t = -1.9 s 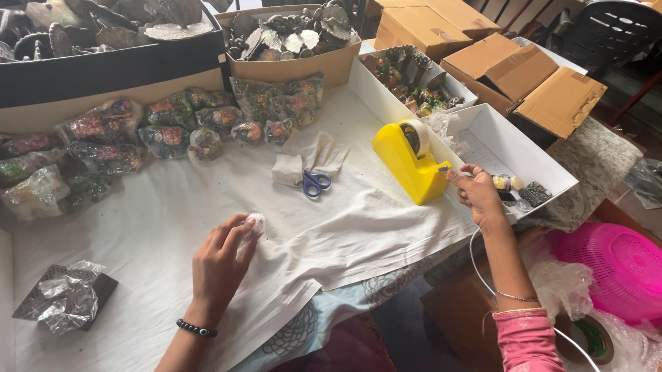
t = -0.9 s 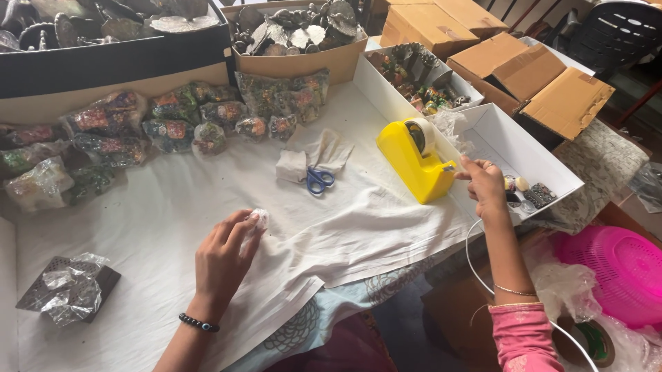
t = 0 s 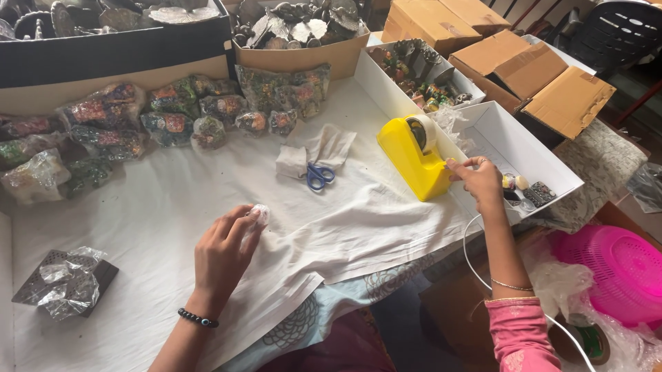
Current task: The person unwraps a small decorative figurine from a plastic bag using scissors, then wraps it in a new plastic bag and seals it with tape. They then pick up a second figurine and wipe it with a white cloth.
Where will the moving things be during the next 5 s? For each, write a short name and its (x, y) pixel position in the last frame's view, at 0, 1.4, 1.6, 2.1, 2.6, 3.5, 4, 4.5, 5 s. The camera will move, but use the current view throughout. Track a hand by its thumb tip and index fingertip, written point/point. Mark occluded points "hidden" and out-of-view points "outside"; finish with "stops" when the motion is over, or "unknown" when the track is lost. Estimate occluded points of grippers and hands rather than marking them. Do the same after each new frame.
small figurine wrapped in clear plastic: (255, 221) (257, 218) (256, 217) (253, 219) (245, 226) (244, 220) (246, 218) (228, 211) (242, 218)
piece of clear tape: hidden (450, 172) (452, 179) (377, 194) (257, 217) (255, 223) (259, 219) (276, 146) (274, 152)
left hand: (260, 227)/(253, 216) (261, 226)/(255, 213) (260, 226)/(255, 213) (259, 228)/(252, 216) (257, 230)/(248, 216) (254, 228)/(255, 208) (251, 224)/(248, 205) (237, 222)/(238, 201) (257, 240)/(237, 193)
right hand: (447, 162)/(462, 165) (448, 176)/(460, 165) (446, 179)/(464, 170) (371, 204)/(370, 193) (308, 200)/(289, 201) (307, 195)/(282, 198) (315, 196)/(281, 196) (291, 157)/(274, 146) (286, 159)/(277, 152)

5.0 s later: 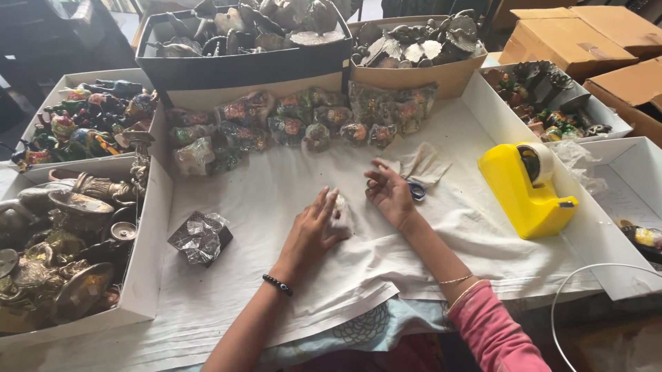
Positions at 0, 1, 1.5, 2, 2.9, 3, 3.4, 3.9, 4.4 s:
small figurine wrapped in clear plastic: (338, 217) (335, 215) (341, 216) (321, 197) (321, 208) (317, 211) (331, 211) (324, 214) (316, 217)
blue-handled scissors: (415, 190) (415, 190) (415, 190) (415, 190) (377, 208) (371, 213) (382, 213) stops
white wiping cloth: (418, 167) (418, 167) (418, 167) (418, 167) (357, 186) (347, 191) (350, 193) (411, 189) (328, 203)
piece of clear tape: (374, 163) (336, 197) hidden hidden hidden hidden hidden hidden hidden
left hand: (347, 239)/(338, 194) (337, 230)/(324, 200) (341, 235)/(339, 206) (302, 196)/(312, 189) (301, 199)/(320, 193) (297, 195)/(325, 192) (311, 200)/(332, 200) (305, 201)/(328, 196) (304, 199)/(332, 195)
right hand: (385, 171)/(378, 163) (348, 193)/(337, 191) (351, 202)/(337, 185) (348, 203)/(339, 187) (332, 216)/(329, 210) (324, 237)/(318, 235) (336, 199)/(328, 191) (445, 164)/(431, 167) (332, 225)/(314, 200)

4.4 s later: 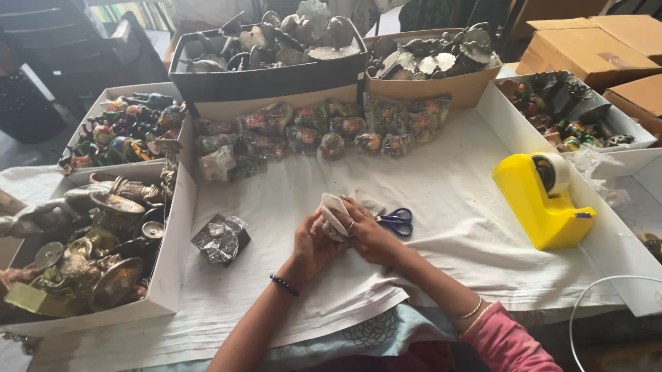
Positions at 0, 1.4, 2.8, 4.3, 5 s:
small figurine wrapped in clear plastic: (330, 225) (295, 154) stops
white wiping cloth: (342, 212) (345, 224) stops
left hand: (320, 208)/(347, 204) (289, 156)/(290, 132) (141, 129)/(132, 145) (140, 151)/(130, 158) (121, 140)/(125, 137)
right hand: (346, 234)/(329, 209) (353, 238)/(341, 233) (355, 244)/(342, 236) stops

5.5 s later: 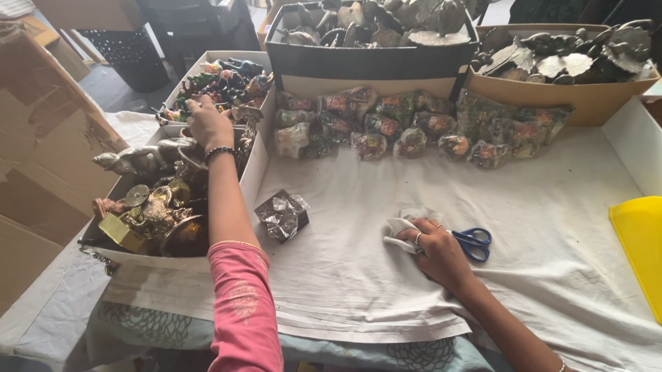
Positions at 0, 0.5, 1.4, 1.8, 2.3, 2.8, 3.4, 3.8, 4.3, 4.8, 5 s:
blue-handled scissors: (470, 243) (470, 243) (459, 236) (609, 264) (606, 262) (545, 245) hidden hidden hidden hidden hidden
white wiping cloth: (403, 229) (401, 228) (478, 227) (583, 198) (422, 222) (422, 225) (419, 226) (427, 226) (440, 222) (432, 213) (447, 215)
green painted figurine: (205, 104) (217, 81) (398, 208) (402, 214) (415, 211) (416, 212) (414, 211) (425, 212) (417, 227) (428, 238) (431, 226)
left hand: (225, 113)/(208, 101) (192, 72)/(208, 75) (383, 195)/(409, 201) (385, 198)/(412, 203) (414, 219)/(416, 206) (410, 220)/(415, 210) (408, 220)/(411, 210) (416, 219)/(427, 211) (400, 212)/(422, 208) (403, 213)/(435, 224) (409, 218)/(432, 231)
right hand: (406, 249)/(398, 238) (404, 247)/(397, 237) (485, 248)/(475, 225) (567, 197)/(588, 195) (528, 218)/(543, 190) (597, 208)/(597, 213) outside (466, 230)/(476, 196) (444, 232)/(433, 223) (421, 249)/(431, 209) (448, 229)/(453, 207)

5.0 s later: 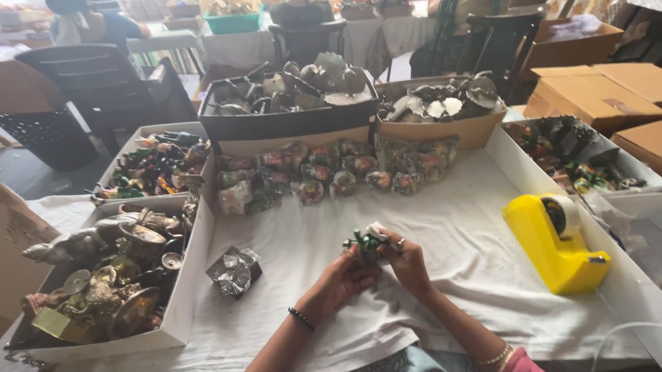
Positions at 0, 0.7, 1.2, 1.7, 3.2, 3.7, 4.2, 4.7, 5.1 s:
white wiping cloth: (379, 234) (352, 226) (384, 269) (373, 224) (361, 237) (363, 242) (365, 241) (378, 223) (372, 225)
green painted figurine: (367, 246) (352, 248) (366, 247) (366, 252) (369, 256) (369, 259) (372, 258) (361, 250) (360, 253)
left hand: (347, 243)/(369, 251) (332, 237)/(354, 239) (372, 263)/(361, 251) (372, 267)/(356, 251) (367, 258)/(363, 252) (369, 261)/(364, 251) (370, 261)/(367, 252) (374, 264)/(354, 239) (371, 268)/(355, 239)
right hand: (382, 246)/(382, 226) (352, 266)/(349, 229) (385, 228)/(379, 239) (378, 234)/(375, 227) unknown

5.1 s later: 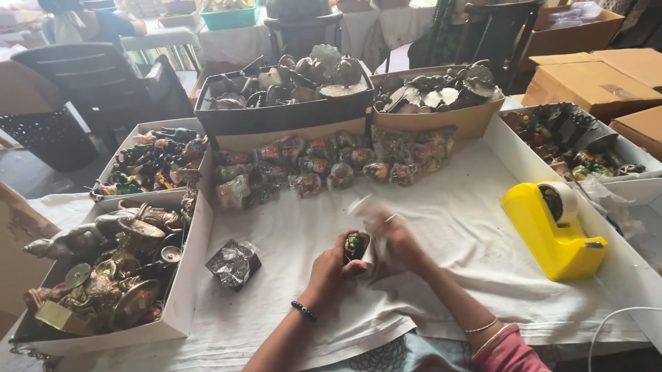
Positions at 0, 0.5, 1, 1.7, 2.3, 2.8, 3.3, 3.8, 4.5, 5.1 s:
white wiping cloth: (369, 219) (413, 216) (370, 250) (355, 252) (372, 245) (347, 245) (382, 244) (381, 237) (358, 245) (358, 262)
green painted figurine: (357, 247) (360, 250) (360, 263) (363, 267) (367, 271) (338, 246) (359, 253) (356, 244) hidden hidden
left hand: (367, 263)/(352, 234) (365, 253)/(352, 237) (359, 257)/(350, 257) (360, 275)/(366, 257) (366, 271)/(370, 252) (341, 242)/(351, 241) (362, 250)/(359, 247) (338, 236)/(356, 244) (352, 255)/(360, 257) (352, 268)/(352, 255)
right hand: (380, 220)/(365, 215) (427, 197)/(424, 195) (387, 235)/(379, 245) (368, 268)/(354, 240) (381, 237)/(375, 233) (360, 283)/(343, 238) (381, 239)/(381, 252) (399, 222)/(396, 250) (368, 275)/(351, 233) (363, 286)/(350, 236)

